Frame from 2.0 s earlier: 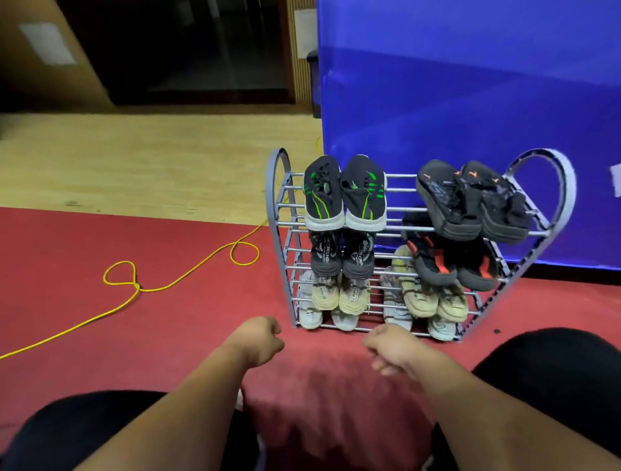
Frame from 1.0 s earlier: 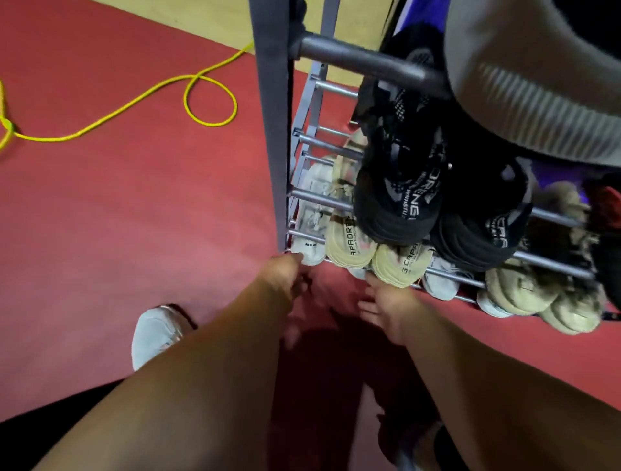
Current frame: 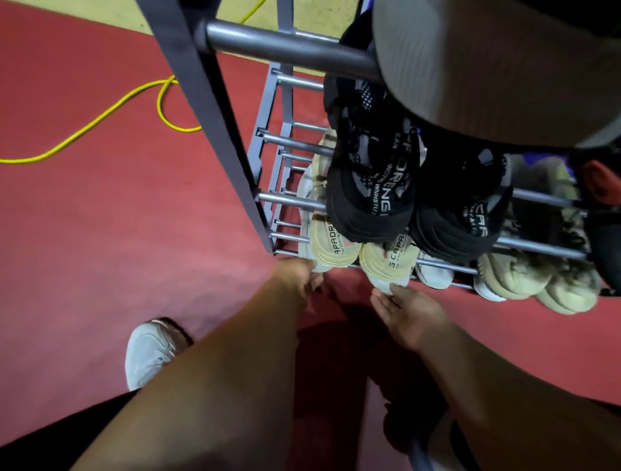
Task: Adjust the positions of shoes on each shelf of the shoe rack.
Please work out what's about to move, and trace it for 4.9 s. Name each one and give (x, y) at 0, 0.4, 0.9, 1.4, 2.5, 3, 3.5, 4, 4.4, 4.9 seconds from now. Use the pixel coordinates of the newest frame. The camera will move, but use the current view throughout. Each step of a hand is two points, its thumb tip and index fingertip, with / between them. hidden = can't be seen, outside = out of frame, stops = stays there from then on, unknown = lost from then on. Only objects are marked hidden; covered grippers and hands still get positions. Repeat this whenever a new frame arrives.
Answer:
white chunky sneaker: (309, 218) (332, 268) stops
white chunky sneaker: (386, 283) (398, 282) (427, 305) outside outside outside (404, 378) (386, 288) (370, 274) (354, 277)
left hand: (320, 262)/(317, 259) (324, 269)/(325, 265) (325, 309)/(323, 312) outside unknown
right hand: (384, 289)/(380, 283) (393, 290)/(385, 285) (442, 346)/(434, 342) outside unknown

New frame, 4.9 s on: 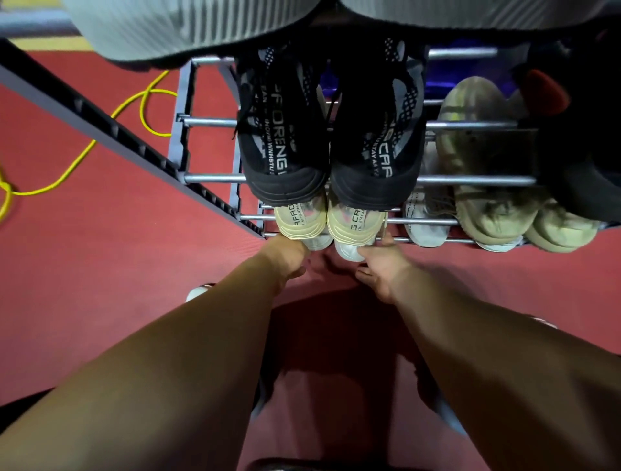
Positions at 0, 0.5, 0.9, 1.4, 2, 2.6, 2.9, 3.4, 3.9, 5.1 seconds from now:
white chunky sneaker: (351, 249) hidden hidden hidden (347, 210) stops
white laced sneaker with green heel mark: (427, 206) (427, 206) (427, 206) (427, 206) (441, 226) (441, 241) (437, 290) outside outside (595, 432)
left hand: (309, 258)/(313, 248) (310, 262)/(313, 254) (304, 256)/(313, 243) (373, 283)/(379, 289) (447, 242)/(454, 240) (430, 278)/(435, 282) (419, 320)/(417, 321) outside unknown
right hand: (354, 247)/(366, 226) (354, 232)/(358, 225) (361, 234)/(364, 225) (429, 277)/(423, 273) (523, 275)/(504, 271) (514, 295)/(511, 295) (531, 304)/(515, 303) outside unknown

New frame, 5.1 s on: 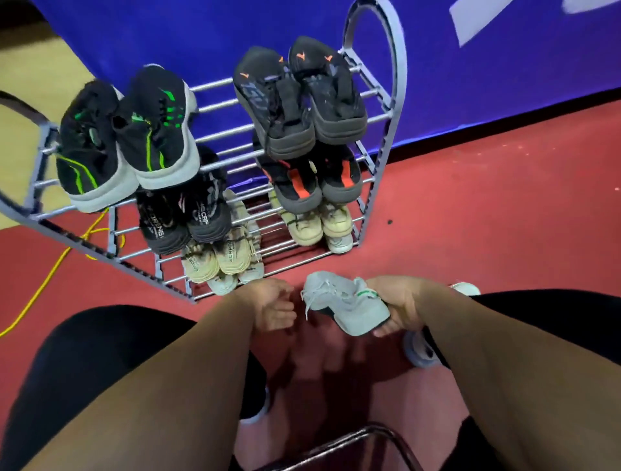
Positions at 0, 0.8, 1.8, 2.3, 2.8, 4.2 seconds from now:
white laced sneaker with green heel mark: (344, 301) (317, 261) (316, 255) stops
left hand: (295, 293)/(297, 303) (318, 286)/(322, 292) (313, 269)/(316, 268) (312, 262)/(313, 260) (312, 265)/(312, 262) (303, 265)/(309, 266)
right hand: (352, 294)/(351, 309) (325, 270)/(322, 270) (337, 249)/(335, 256) (343, 240)/(342, 247) (340, 242)/(337, 243) (346, 256)/(340, 247)

